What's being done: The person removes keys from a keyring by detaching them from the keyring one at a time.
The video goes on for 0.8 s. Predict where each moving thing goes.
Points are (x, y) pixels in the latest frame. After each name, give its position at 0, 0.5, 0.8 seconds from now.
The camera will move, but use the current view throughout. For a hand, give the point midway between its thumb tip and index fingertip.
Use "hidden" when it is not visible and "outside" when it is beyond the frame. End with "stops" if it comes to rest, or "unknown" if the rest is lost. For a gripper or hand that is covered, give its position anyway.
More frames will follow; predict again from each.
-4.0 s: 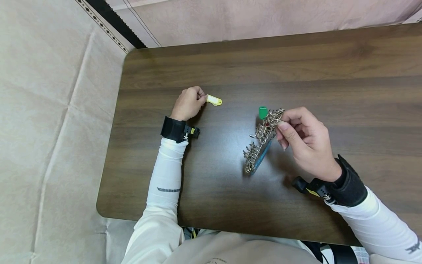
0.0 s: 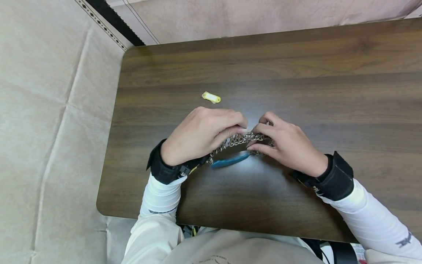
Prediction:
large metal keyring holder with blue handle, clips and green tag: (237, 146) (251, 126) (246, 128)
left hand: (242, 132) (244, 117) (243, 109)
right hand: (251, 143) (258, 133) (252, 139)

